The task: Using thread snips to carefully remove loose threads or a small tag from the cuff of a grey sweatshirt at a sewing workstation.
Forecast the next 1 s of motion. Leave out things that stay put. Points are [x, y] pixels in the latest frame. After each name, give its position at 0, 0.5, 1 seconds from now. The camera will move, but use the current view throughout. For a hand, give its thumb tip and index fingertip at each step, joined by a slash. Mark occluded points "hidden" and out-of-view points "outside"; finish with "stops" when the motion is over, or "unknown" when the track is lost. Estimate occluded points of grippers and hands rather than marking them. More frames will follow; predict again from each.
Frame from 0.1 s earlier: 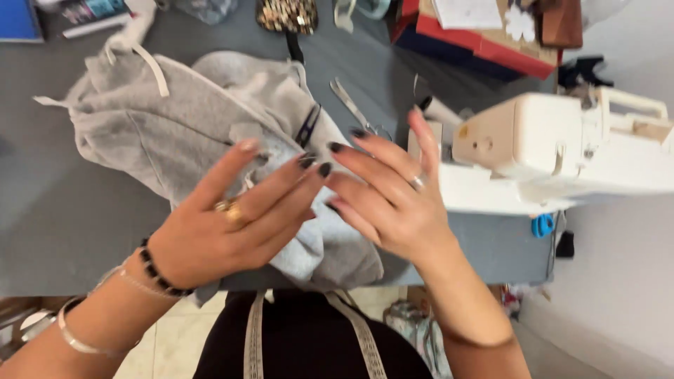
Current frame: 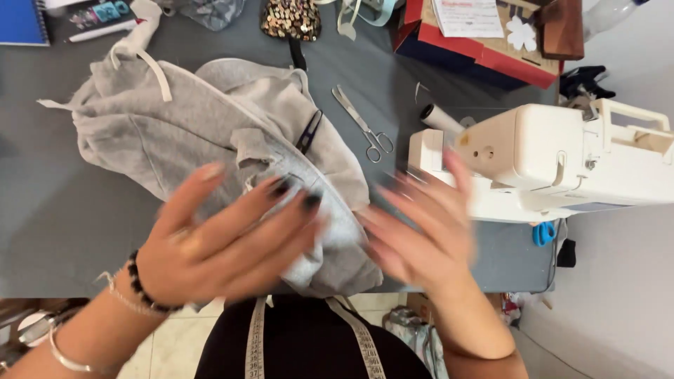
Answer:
left hand: [311, 232]/[321, 213] outside/[16, 77] [115, 281]/[119, 250]
right hand: [375, 241]/[364, 215] [589, 185]/[547, 85] [399, 244]/[385, 280]

